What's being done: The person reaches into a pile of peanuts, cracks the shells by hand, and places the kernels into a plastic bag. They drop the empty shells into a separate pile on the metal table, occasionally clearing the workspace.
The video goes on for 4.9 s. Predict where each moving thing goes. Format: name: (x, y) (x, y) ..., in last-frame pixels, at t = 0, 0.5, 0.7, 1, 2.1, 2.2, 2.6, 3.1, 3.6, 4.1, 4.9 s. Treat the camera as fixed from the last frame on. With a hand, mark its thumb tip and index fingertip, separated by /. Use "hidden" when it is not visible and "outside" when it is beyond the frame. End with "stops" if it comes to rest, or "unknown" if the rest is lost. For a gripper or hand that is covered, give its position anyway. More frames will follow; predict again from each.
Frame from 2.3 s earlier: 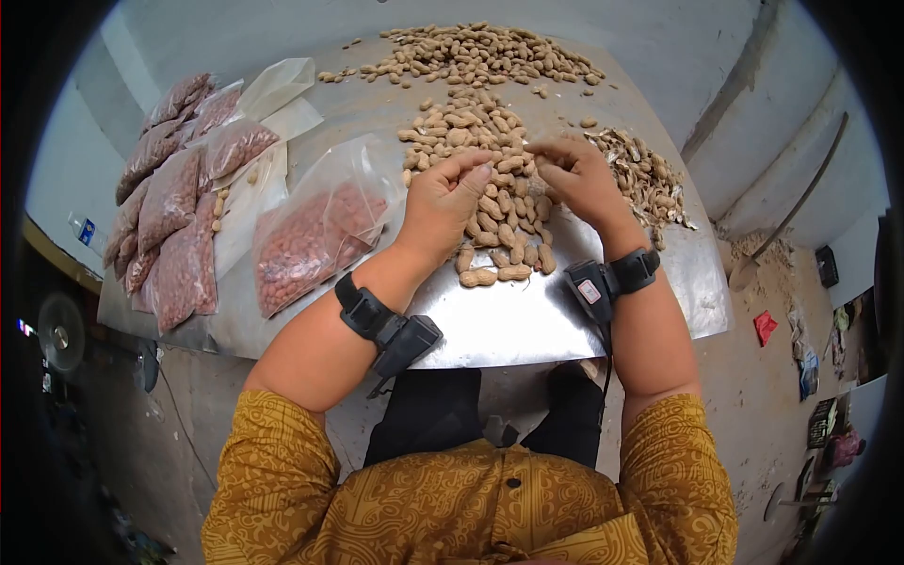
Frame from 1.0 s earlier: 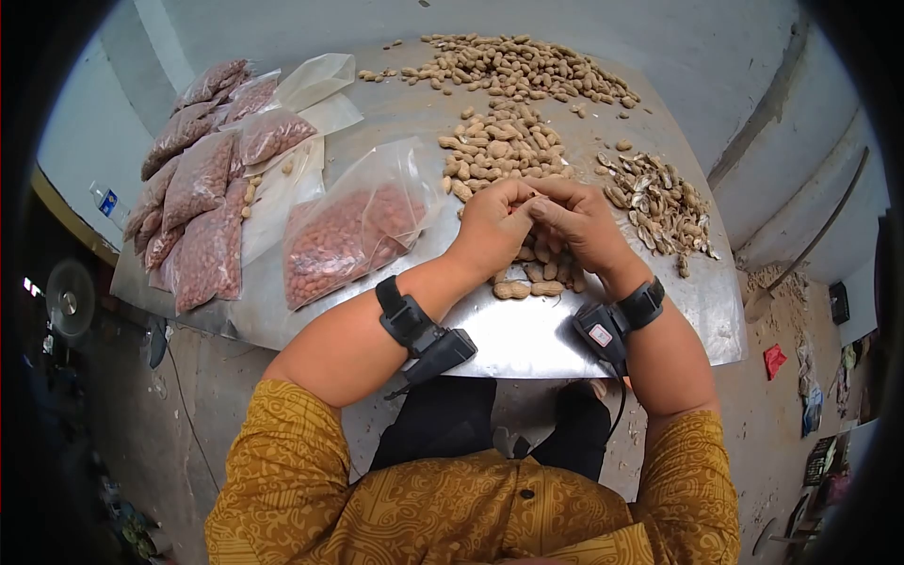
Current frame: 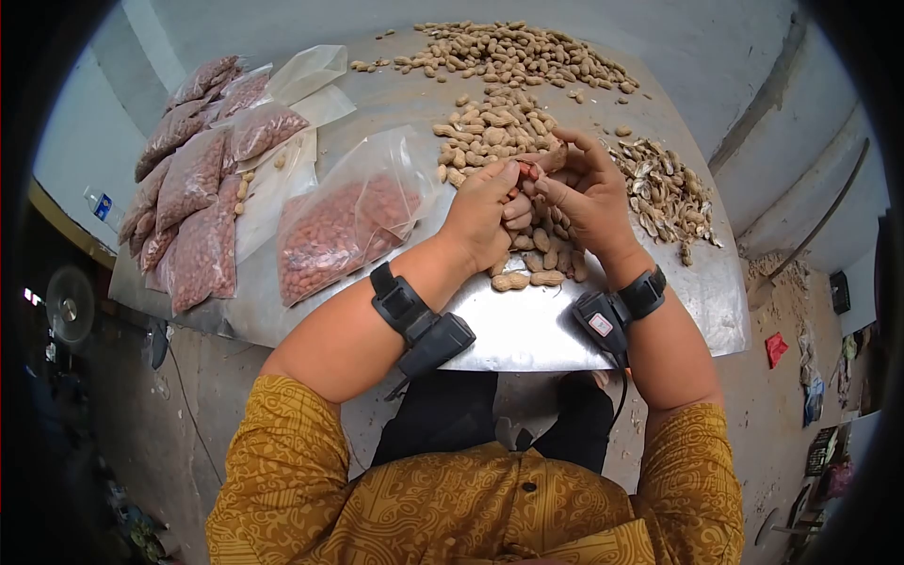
peanut in shell: hidden hidden hidden hidden (552, 175) (547, 175) (558, 178) (542, 186) (548, 177) (531, 179) (560, 169)
handful of red peanut kernels: (524, 171) (512, 192) (512, 194) (522, 199) hidden hidden hidden hidden hidden hidden hidden
left hand: (514, 160)/(538, 165) (516, 170)/(522, 185) (515, 171)/(522, 185) (527, 174)/(540, 176) (541, 180)/(545, 170) (544, 183)/(547, 172) (545, 189)/(546, 188) (545, 191)/(539, 200) (535, 168)/(543, 181) (524, 171)/(536, 178) (540, 172)/(554, 184)
right hand: (543, 180)/(554, 134) (541, 186)/(541, 143) (540, 188)/(536, 148) (590, 151)/(602, 112) (563, 183)/(559, 167) (556, 183)/(553, 170) (553, 197)/(543, 172) (541, 202)/(531, 174) (544, 191)/(539, 166) (539, 192)/(534, 165) (575, 173)/(570, 158)

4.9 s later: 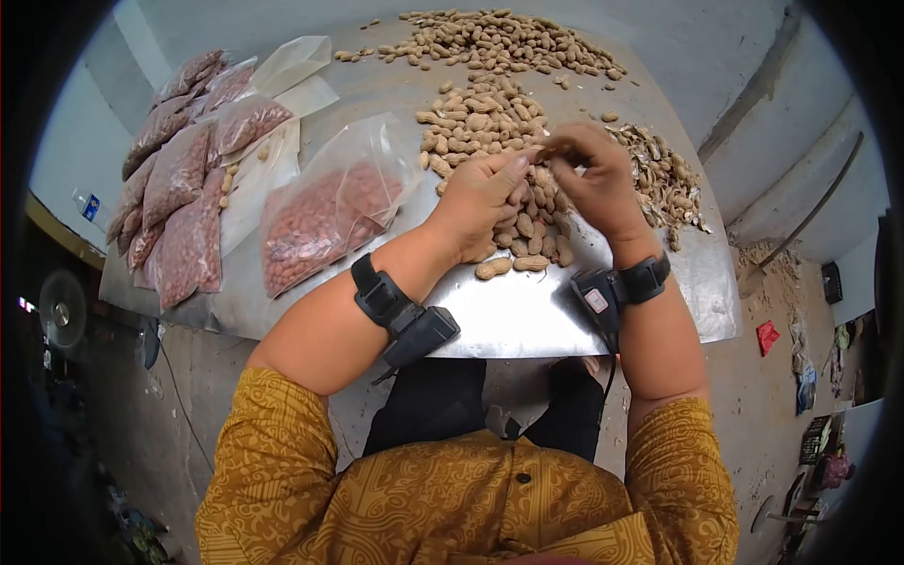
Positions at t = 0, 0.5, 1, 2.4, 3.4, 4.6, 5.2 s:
peanut in shell: hidden hidden hidden (539, 161) (523, 165) (511, 151) (528, 145)
left hand: (521, 156)/(537, 168) (492, 142)/(510, 148) (491, 144)/(511, 151) (508, 158)/(517, 155) (520, 182)/(520, 175) (492, 145)/(510, 158) (496, 150)/(512, 161)
right hand: (558, 156)/(552, 141) (554, 225)/(542, 214) (549, 222)/(545, 211) (541, 166)/(538, 152) (528, 163)/(522, 160) (527, 162)/(517, 141) (540, 150)/(523, 130)

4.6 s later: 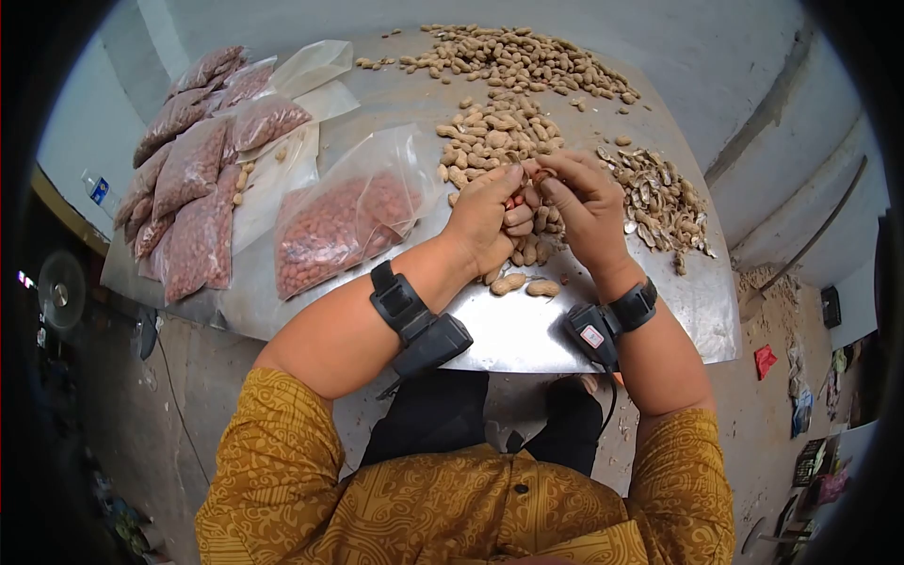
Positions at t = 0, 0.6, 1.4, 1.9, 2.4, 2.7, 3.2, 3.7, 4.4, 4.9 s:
peanut in shell: hidden hidden hidden hidden hidden hidden (569, 171) (550, 175) (540, 180) (541, 182)
left hand: (515, 164)/(532, 177) (518, 169)/(533, 180) (517, 171)/(524, 185) (539, 183)/(545, 196) (530, 174)/(541, 186) (511, 161)/(516, 174) (528, 176)/(537, 168) (545, 181)/(549, 167) (538, 182)/(545, 172) (548, 189)/(553, 192)
right hand: (548, 183)/(541, 162) (561, 172)/(545, 151) (541, 195)/(538, 168) (553, 173)/(541, 161) (619, 162)/(616, 147) (593, 205)/(578, 188) (573, 177)/(563, 171) (551, 186)/(541, 179) (537, 190)/(528, 179) (541, 192)/(534, 183)

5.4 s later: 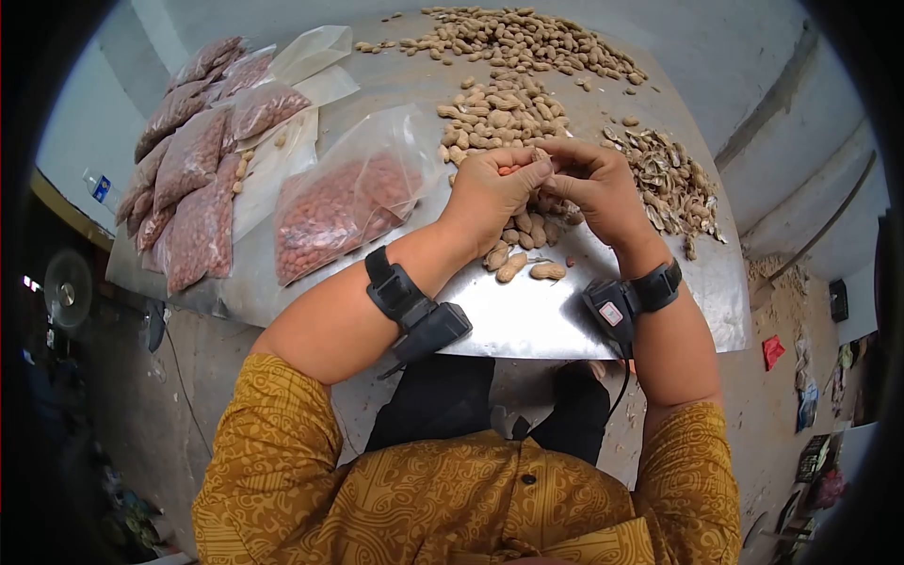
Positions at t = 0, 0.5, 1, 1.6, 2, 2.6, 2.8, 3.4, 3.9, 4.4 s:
peanut in shell: hidden hidden hidden hidden hidden hidden hidden (578, 158) (572, 142) (545, 156)
left hand: (545, 161)/(550, 168) (546, 174)/(539, 175) (541, 170)/(534, 175) (524, 143)/(539, 142) (522, 148)/(533, 162) (521, 146)/(543, 149) (517, 141)/(536, 144) (521, 142)/(543, 146) (530, 149)/(541, 144) (547, 159)/(553, 148)
right hand: (544, 180)/(537, 153) (545, 192)/(536, 153) (540, 188)/(533, 151) (548, 165)/(556, 125) (552, 169)/(553, 124) (639, 131)/(648, 96) (637, 142)/(637, 110) (582, 169)/(573, 150) (584, 154)/(582, 148) (564, 158)/(554, 145)

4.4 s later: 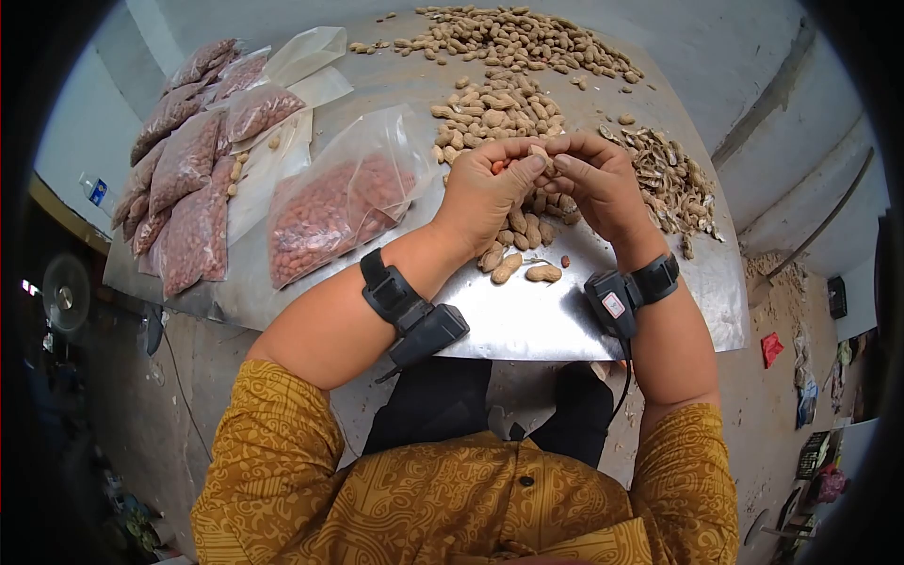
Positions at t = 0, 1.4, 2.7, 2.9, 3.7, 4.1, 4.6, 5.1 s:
peanut in shell: (540, 155) (539, 169) (541, 150) (564, 141) hidden hidden hidden hidden
peanut in shell: hidden hidden hidden hidden (579, 149) (546, 153) (545, 168) (538, 170)
handful of red peanut kernels: (500, 167) (503, 170) (513, 185) (513, 188) (502, 174) stops
left hand: (541, 159)/(547, 148) (536, 163)/(543, 170) (519, 150)/(528, 167) (529, 155)/(544, 161) (528, 154)/(536, 146) (538, 161)/(541, 146) (540, 170)/(541, 165) (537, 166)/(538, 166)
right hand: (559, 158)/(549, 145) (535, 180)/(522, 155) (548, 161)/(542, 135) (583, 140)/(576, 118) (587, 152)/(581, 137) (560, 163)/(559, 147) (544, 183)/(536, 153) (538, 181)/(525, 154)

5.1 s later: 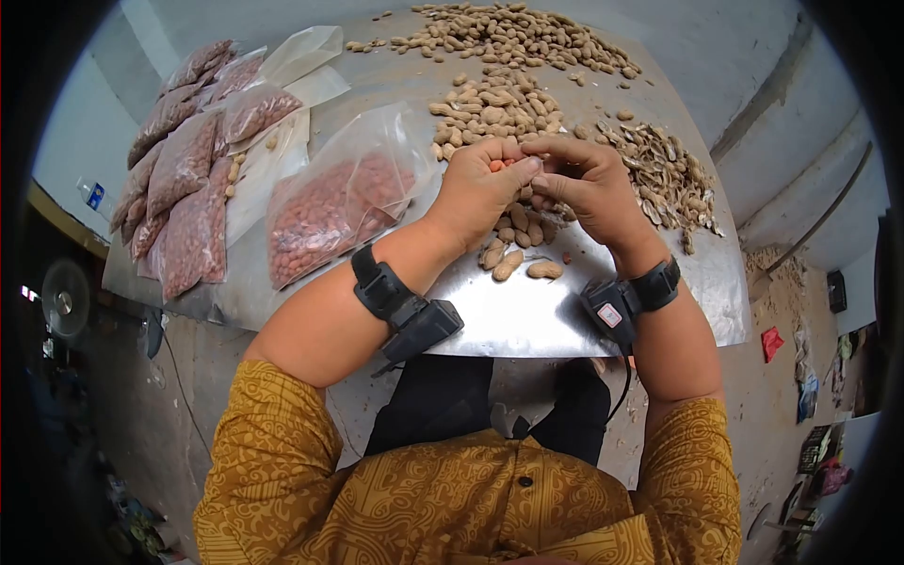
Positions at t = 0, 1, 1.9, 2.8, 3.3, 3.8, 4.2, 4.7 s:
peanut in shell: (538, 167) (551, 145) hidden hidden hidden hidden hidden hidden
peanut in shell: (544, 270) (544, 270) (544, 270) (544, 270) (544, 270) (544, 270) (540, 269) (534, 182)
handful of red peanut kernels: (503, 164) (523, 160) (522, 173) (444, 172) (408, 173) stops
left hand: (537, 162)/(538, 163) (517, 141)/(530, 148) (530, 137)/(544, 156) (390, 165)/(385, 154) (520, 280)/(524, 255) (531, 230)/(535, 219) (509, 221)/(523, 206) (517, 197)/(526, 172)
right hand: (538, 177)/(524, 151) (544, 158)/(554, 127) (640, 138)/(648, 110) (617, 137)/(620, 114) (583, 214)/(578, 198) (575, 198)/(574, 187) (549, 270)/(555, 254) (545, 194)/(542, 182)

